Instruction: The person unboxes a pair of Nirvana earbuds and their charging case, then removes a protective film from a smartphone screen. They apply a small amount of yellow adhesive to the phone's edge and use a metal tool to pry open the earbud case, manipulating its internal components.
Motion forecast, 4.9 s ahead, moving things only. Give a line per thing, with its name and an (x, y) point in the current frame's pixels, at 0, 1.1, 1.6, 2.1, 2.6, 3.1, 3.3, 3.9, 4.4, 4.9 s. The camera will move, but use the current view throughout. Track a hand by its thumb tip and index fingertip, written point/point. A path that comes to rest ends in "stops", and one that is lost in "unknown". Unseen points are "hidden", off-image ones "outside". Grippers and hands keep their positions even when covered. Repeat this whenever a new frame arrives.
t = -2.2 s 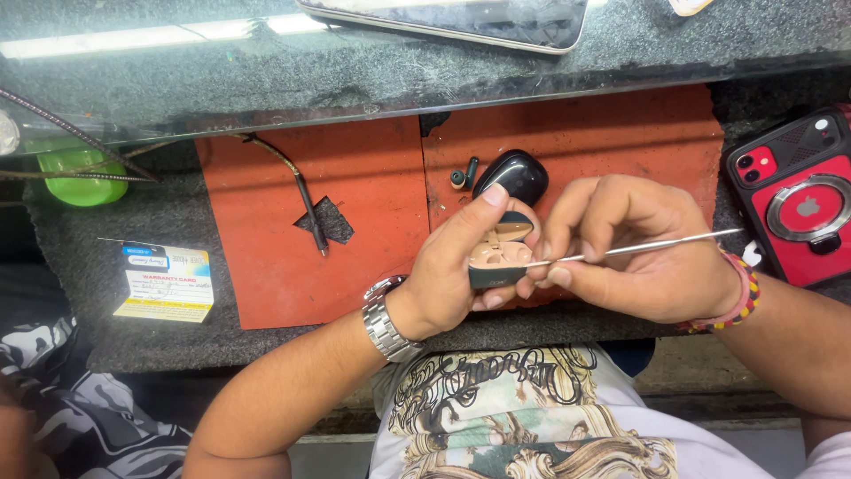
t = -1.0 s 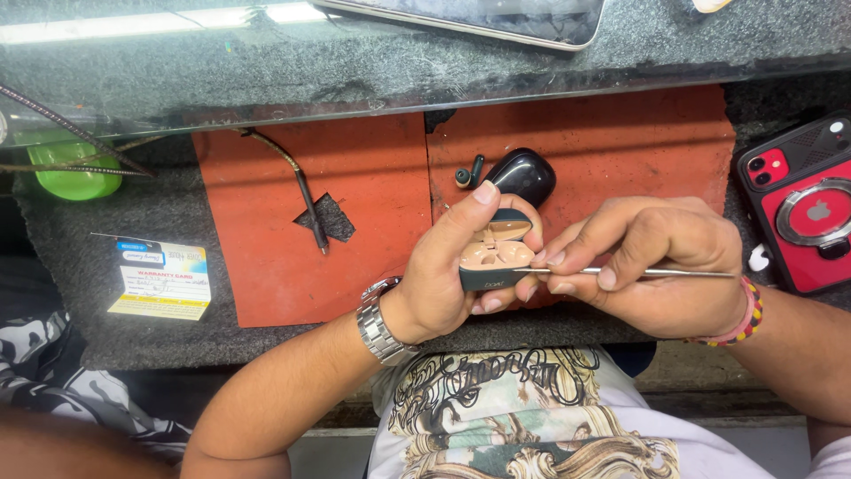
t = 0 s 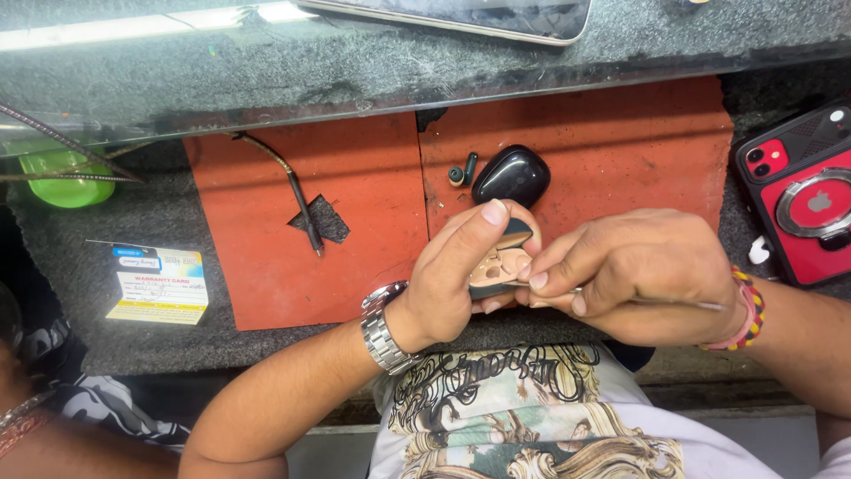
thin metal pry tool: (620, 295) (624, 277) (628, 295) (627, 297) (610, 290) (718, 285) (718, 285) (708, 277) (656, 300) (645, 302)
left hand: (488, 205)/(528, 252) (501, 210)/(538, 256) (509, 212)/(546, 261) (502, 203)/(539, 253) (512, 209)/(539, 261) (502, 202)/(541, 252) (500, 205)/(539, 251) (508, 216)/(539, 270) (485, 211)/(535, 266) (479, 206)/(528, 265)
right hand: (563, 306)/(600, 303) (561, 300)/(609, 298) (554, 314)/(608, 307) (557, 309)/(603, 305) (547, 309)/(589, 304) (552, 332)/(570, 329) (555, 341)/(567, 329) (613, 301)/(675, 298) (578, 315)/(639, 313) (579, 313)/(626, 311)

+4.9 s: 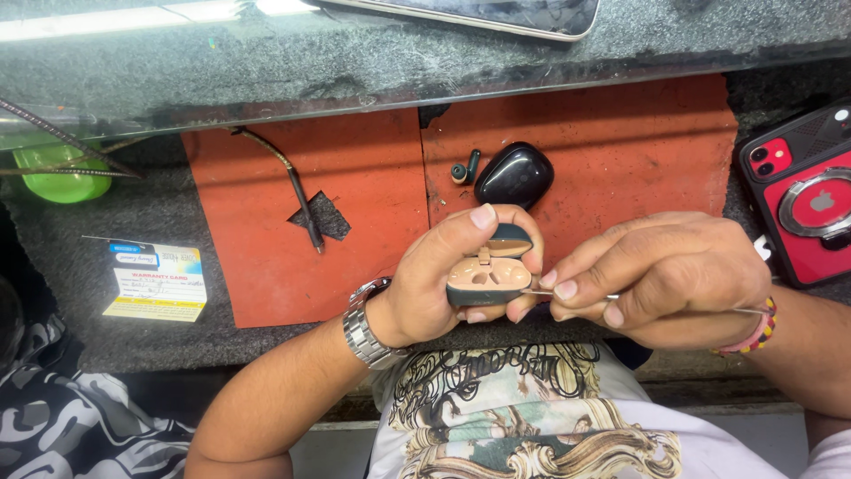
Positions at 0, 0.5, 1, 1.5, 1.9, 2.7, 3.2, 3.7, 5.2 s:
dark green earbud charging case with beige interior: (489, 273) (491, 272) (477, 264) (476, 259) (478, 251) (483, 246) (484, 251) stops
thin metal pry tool: (646, 301) (627, 281) (671, 215) (681, 300) (602, 290) (537, 255) (536, 256) (531, 257) (525, 278)
left hand: (482, 204)/(530, 263) (491, 216)/(523, 262) (466, 216)/(513, 245) (461, 210)/(514, 241) (464, 187)/(515, 233) (472, 182)/(515, 232) (475, 185)/(516, 238) (469, 185)/(515, 237) (520, 238)/(521, 263)
right hand: (581, 311)/(628, 310) (555, 305)/(617, 296) (616, 251)/(626, 237) (700, 321)/(662, 309) (675, 349)/(604, 309) (556, 264)/(572, 259) (535, 265)/(582, 261) (535, 261)/(568, 252) (538, 288)/(578, 270)

